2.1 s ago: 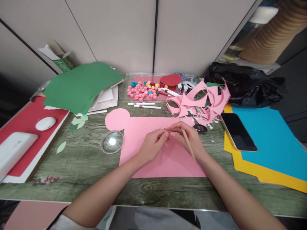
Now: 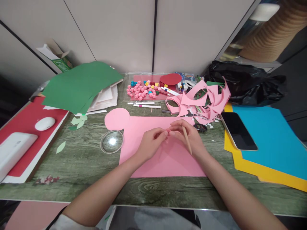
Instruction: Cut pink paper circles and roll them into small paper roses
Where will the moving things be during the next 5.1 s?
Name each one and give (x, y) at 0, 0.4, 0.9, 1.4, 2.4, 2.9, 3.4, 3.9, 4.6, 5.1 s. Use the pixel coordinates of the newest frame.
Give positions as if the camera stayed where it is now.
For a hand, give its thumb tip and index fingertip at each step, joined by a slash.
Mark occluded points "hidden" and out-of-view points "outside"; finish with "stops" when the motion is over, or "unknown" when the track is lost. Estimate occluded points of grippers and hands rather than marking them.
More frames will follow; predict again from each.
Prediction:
small pink paper rose: (168, 131) (167, 132) (168, 132) (168, 132) (168, 130) (167, 131) (168, 131) (168, 130) (136, 86) hidden
wooden stick tool: (188, 141) (184, 141) (187, 139) (187, 138) (181, 141) (182, 141) (183, 143) (196, 127) (222, 125) (233, 135)
left hand: (167, 132)/(170, 138) (168, 134)/(170, 136) (168, 134)/(171, 140) (170, 134)/(172, 136) (170, 135)/(170, 133) (168, 134)/(168, 132) (168, 133)/(169, 132) (167, 133)/(169, 130) (143, 90)/(142, 88) unknown
right hand: (170, 132)/(172, 126) (169, 133)/(172, 126) (170, 131)/(171, 124) (170, 133)/(173, 122) (170, 130)/(173, 122) (170, 131)/(173, 123) (170, 132)/(174, 124) (175, 130)/(180, 122) (209, 131)/(207, 126) (227, 137)/(225, 139)

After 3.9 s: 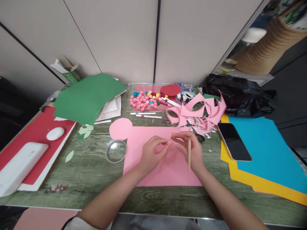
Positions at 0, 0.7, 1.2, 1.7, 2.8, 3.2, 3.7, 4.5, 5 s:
small pink paper rose: (168, 143) (140, 102) hidden hidden hidden hidden hidden hidden hidden
wooden stick tool: (189, 155) (210, 146) (224, 149) (219, 144) (214, 138) stops
black-handled scissors: (199, 137) (199, 137) (199, 137) (199, 137) (193, 141) (195, 142) (198, 137) (198, 124) (177, 141)
pink paper circle: (121, 129) (121, 129) (121, 129) (121, 129) (121, 129) (121, 129) (126, 122) (168, 131) (155, 132)
left hand: (167, 146)/(169, 143) (146, 106)/(145, 102) unknown
right hand: (175, 143)/(179, 136) (206, 143)/(204, 138) (223, 148)/(221, 149) (225, 139)/(216, 134) (195, 147)/(195, 140) (196, 147)/(198, 145) (197, 148)/(194, 143) (179, 132)/(183, 133) (176, 151)/(172, 154)

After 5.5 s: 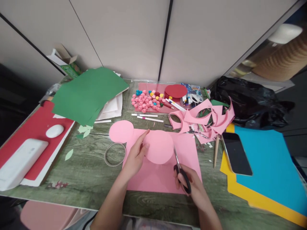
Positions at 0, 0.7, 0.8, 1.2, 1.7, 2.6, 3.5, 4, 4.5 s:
black-handled scissors: (179, 171) (180, 172) (180, 172) (179, 173) (178, 173) (169, 164) (172, 164) (170, 164) (173, 164)
pink paper circle: (159, 147) (159, 148) (159, 147) (159, 149) (158, 149) (151, 140) (154, 142) (154, 140) (157, 143)
left hand: (149, 144)/(148, 131) (149, 144)/(149, 132) (148, 143)/(148, 132) (149, 143)/(150, 133) (148, 143)/(149, 133) (152, 149)/(148, 138) (154, 151)/(153, 140) (154, 150)/(153, 140) (157, 154)/(157, 142)
right hand: (175, 173)/(176, 177) (176, 175)/(177, 181) (176, 175)/(177, 181) (176, 177)/(176, 181) (174, 175)/(175, 182) (161, 166)/(166, 172) (164, 165)/(168, 171) (164, 165)/(167, 172) (166, 165)/(170, 172)

